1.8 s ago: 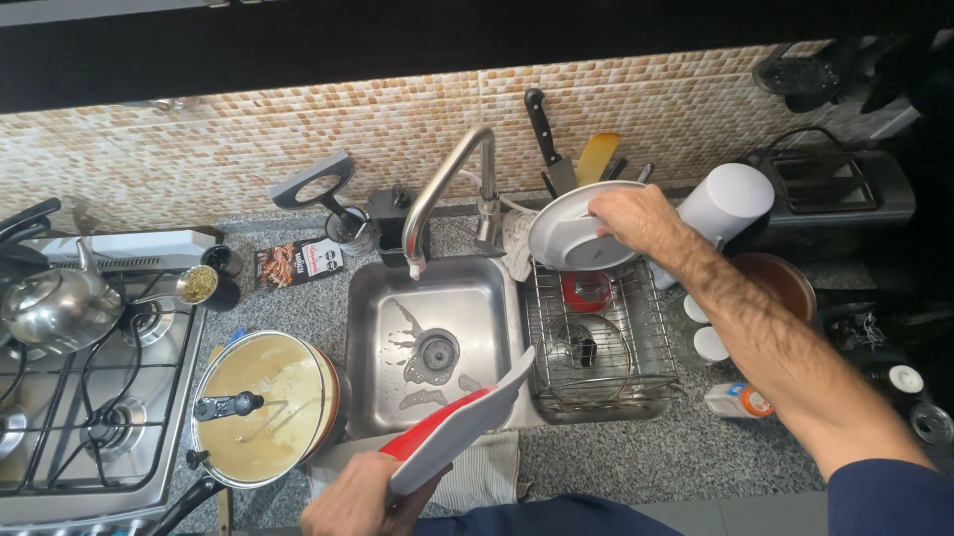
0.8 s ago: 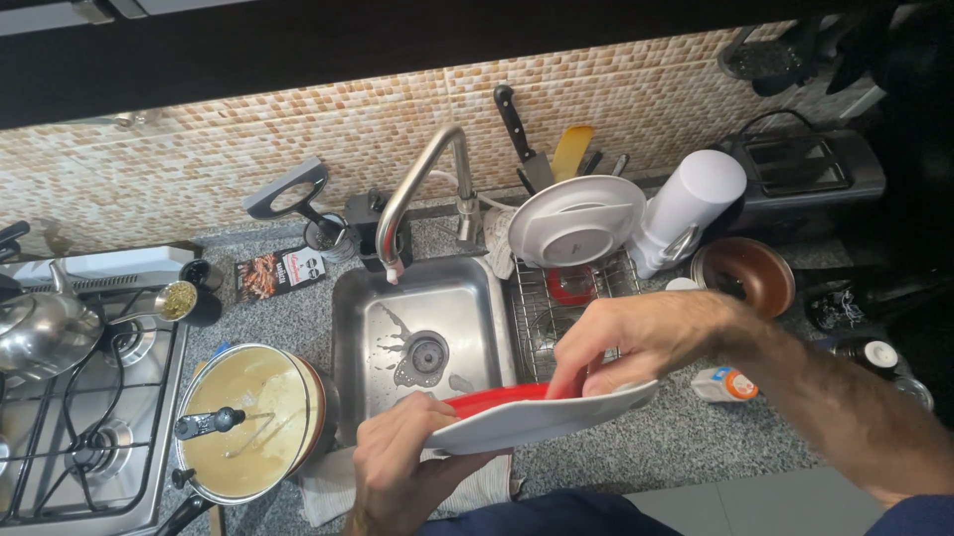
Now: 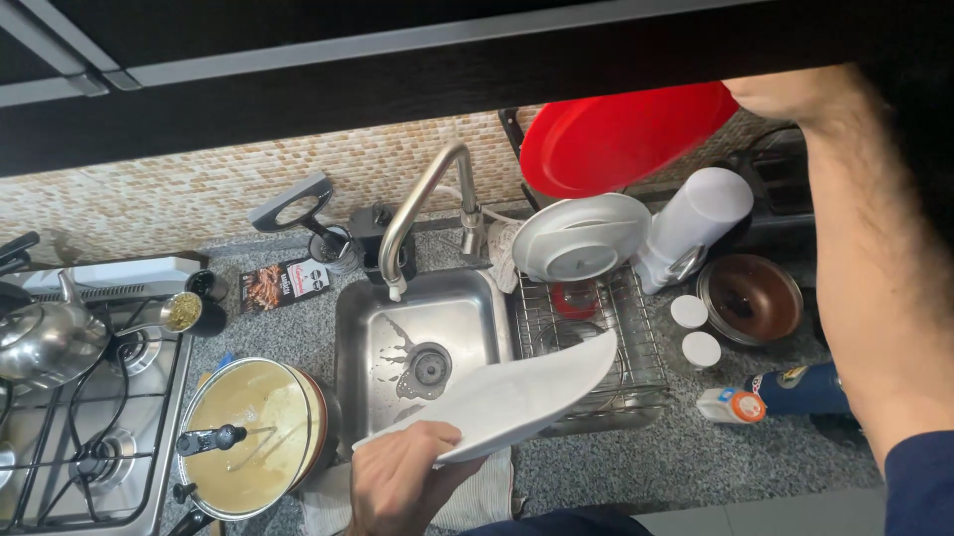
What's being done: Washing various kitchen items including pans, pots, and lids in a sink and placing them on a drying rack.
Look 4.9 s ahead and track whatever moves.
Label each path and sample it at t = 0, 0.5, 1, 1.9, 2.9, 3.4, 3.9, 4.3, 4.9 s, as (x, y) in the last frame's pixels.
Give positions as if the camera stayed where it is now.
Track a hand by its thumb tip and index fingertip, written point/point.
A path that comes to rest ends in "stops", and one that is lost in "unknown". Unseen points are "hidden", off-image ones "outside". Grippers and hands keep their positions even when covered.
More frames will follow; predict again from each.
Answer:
red plate: (626, 137) (607, 145) (593, 171) (583, 211) hidden hidden hidden hidden hidden
large square white plate: (507, 398) (512, 405) (522, 407) (530, 364) (585, 225) (583, 216) (580, 208) stops
glass lid with black crank handle: (244, 438) (244, 438) (244, 438) (244, 438) (244, 438) (244, 438) (244, 438) (244, 438) (218, 420)
left hand: (480, 452)/(450, 449) (481, 451)/(446, 450) (482, 451)/(446, 450) (480, 395)/(450, 382) (577, 185)/(563, 169) (551, 251)/(524, 206) outside/(243, 529) outside/(148, 518) outside/(175, 496)
right hand: (702, 51)/(697, 57) (663, 51)/(661, 62) (628, 91)/(638, 101) (614, 179)/(608, 154) (644, 200)/(670, 149) (649, 219)/(671, 181) (362, 483)/(361, 429) (181, 498)/(182, 417) (157, 447)/(182, 404)

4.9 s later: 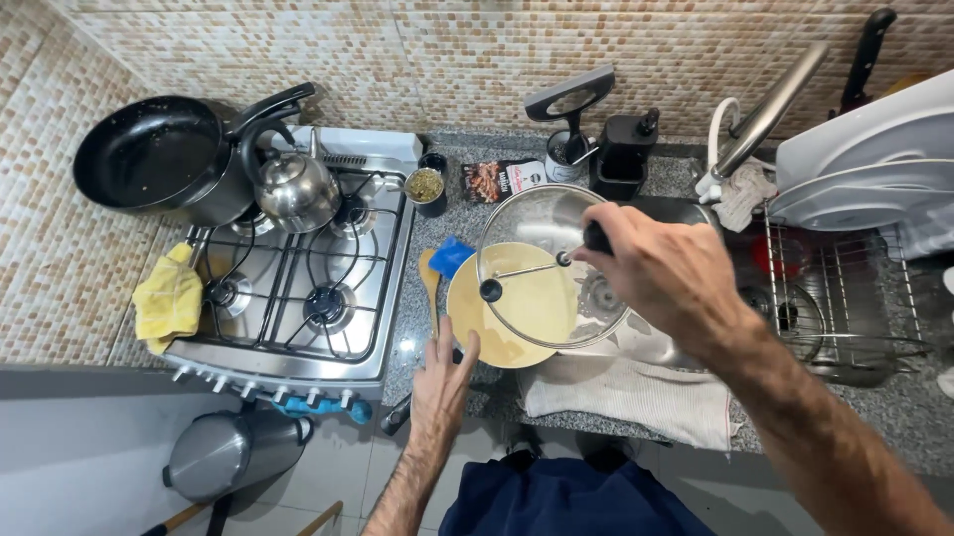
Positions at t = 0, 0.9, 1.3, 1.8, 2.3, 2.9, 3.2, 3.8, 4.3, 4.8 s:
glass lid with black crank handle: (555, 266) outside outside outside outside outside outside outside outside outside
dark saucepan with black handle: (511, 308) (747, 325) (938, 289) (928, 234) (906, 272) (932, 272) (916, 274) (915, 265) (919, 273) (919, 272)
cream plastic bowl: (511, 305) (732, 285) (934, 221) outside (876, 212) outside outside (945, 189) (925, 203) (936, 189)
left hand: (452, 375)/(467, 335) (665, 367)/(673, 333) (866, 284)/(870, 267) (927, 201)/(904, 187) (918, 231)/(923, 199) (893, 211)/(860, 212) (887, 189)/(870, 218) (864, 168)/(858, 199) (845, 188)/(852, 217) (816, 185)/(824, 214)
right hand: (573, 264)/(597, 230) outside outside outside outside outside outside outside outside outside

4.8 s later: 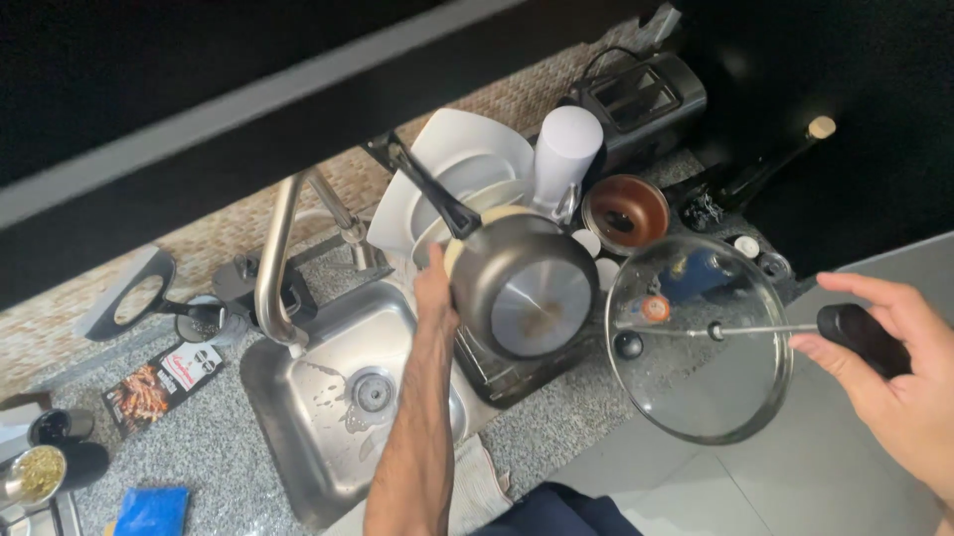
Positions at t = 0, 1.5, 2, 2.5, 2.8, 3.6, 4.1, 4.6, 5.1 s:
glass lid with black crank handle: (699, 338) (686, 348) (507, 409) (349, 509) outside outside (309, 519) (295, 437) (344, 406)
dark saucepan with black handle: (523, 284) (527, 307) (527, 307) (535, 301) (529, 296) (524, 291) (499, 394) (441, 447) (425, 470)
cream plastic bowl: (489, 222) (502, 269) (502, 269) (503, 264) (496, 259) (468, 264) (458, 354) hidden hidden
left hand: (433, 247)/(459, 260) (450, 347)/(452, 344) (477, 449)/(464, 379) outside/(296, 527) outside outside outside/(216, 524) (159, 519)/(206, 470) (215, 459)/(252, 435)
right hand: (802, 344)/(833, 290) (798, 352)/(811, 298) (578, 438)/(573, 356) (463, 366)/(447, 332) (455, 346)/(452, 321) (483, 309)/(517, 266) (455, 406)/(481, 362) (389, 459)/(426, 409) (393, 449)/(409, 427)

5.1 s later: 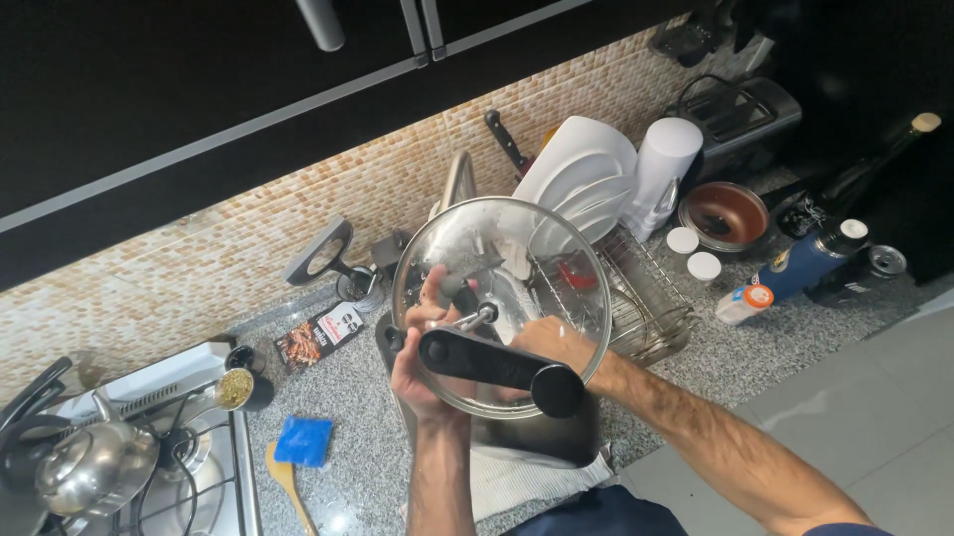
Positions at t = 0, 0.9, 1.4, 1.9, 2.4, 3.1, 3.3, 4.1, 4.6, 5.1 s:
glass lid with black crank handle: (502, 307) (440, 340) (446, 346) (517, 305) (544, 250) (425, 352) (404, 396) (385, 414) (395, 406) (410, 385)
dark saucepan with black handle: (534, 409) (549, 406) (548, 399) (601, 384) (636, 301) (631, 262) (626, 263) (617, 256) stops
cream plastic bowl: hidden (572, 194) (576, 133) (599, 115) stops
left hand: (407, 333)/(435, 318) (332, 387)/(361, 405) (342, 397)/(379, 389) (422, 347)/(445, 360) (459, 294)/(475, 311) (373, 419)/(385, 425) (357, 470)/(371, 478) (343, 484)/(355, 505) (354, 469)/(369, 497) (363, 451)/(375, 462)
right hand: (511, 381)/(523, 368) (657, 153)/(625, 164) (640, 145)/(617, 145) (628, 231)/(623, 216) (610, 374)/(603, 293) (631, 286)/(576, 237) (624, 277)/(570, 242) (622, 276)/(574, 223) (619, 274)/(586, 227) (619, 269)/(615, 215)

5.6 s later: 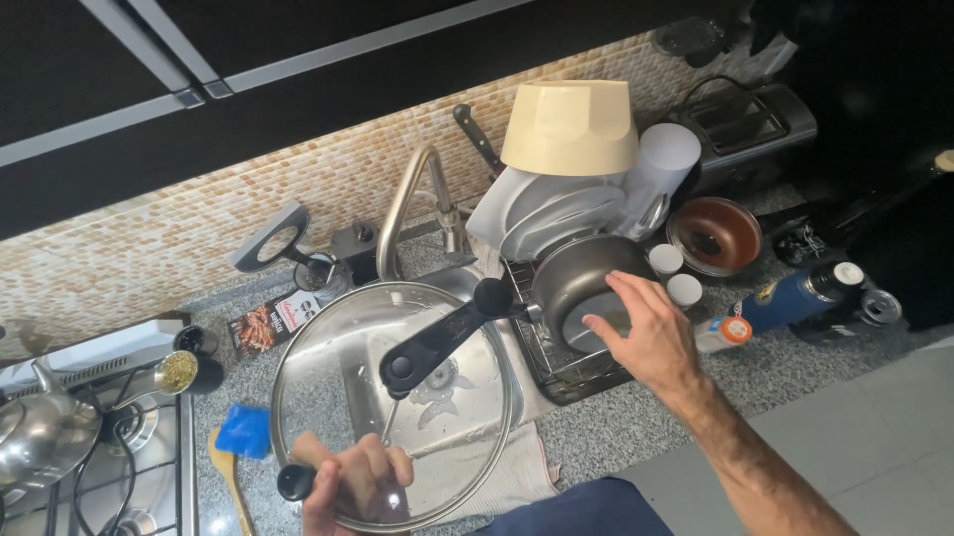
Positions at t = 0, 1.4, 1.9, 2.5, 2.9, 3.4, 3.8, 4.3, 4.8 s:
glass lid with black crank handle: (392, 405) (389, 426) (391, 423) (400, 424) (473, 390) (578, 342) (615, 360) (640, 363) (633, 360)
left hand: (323, 468)/(330, 477) (323, 481)/(329, 493) (328, 477)/(332, 490) (335, 476)/(338, 489) (405, 429)/(405, 438) (503, 351)/(497, 361) (562, 355)/(559, 363) (593, 362)/(589, 356) (598, 369)/(584, 360)
right hand: (589, 323)/(610, 279) (631, 283)/(641, 238) (645, 294)/(650, 268) (637, 310)/(656, 234) (606, 362)/(618, 296) (661, 339)/(646, 269) (654, 362)/(653, 339) (681, 410)/(667, 378) (695, 418)/(675, 402)

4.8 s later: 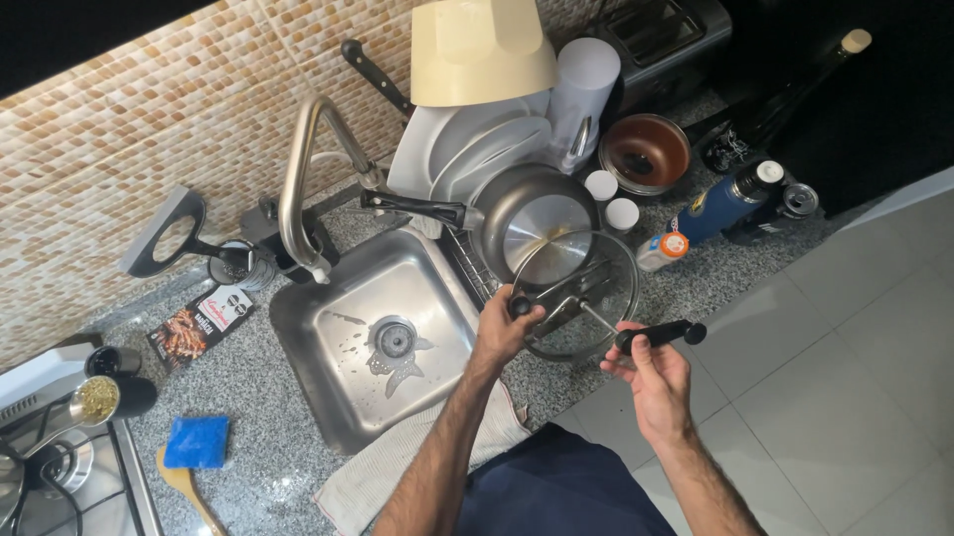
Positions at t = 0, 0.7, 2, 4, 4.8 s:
glass lid with black crank handle: (575, 293) (597, 272) (467, 239) outside (123, 522)
left hand: (544, 309)/(529, 303) (535, 272)/(532, 266) (398, 269)/(385, 238) outside outside
right hand: (640, 338)/(620, 326) (671, 343)/(676, 319) (558, 287)/(567, 255) outside outside/(227, 496)

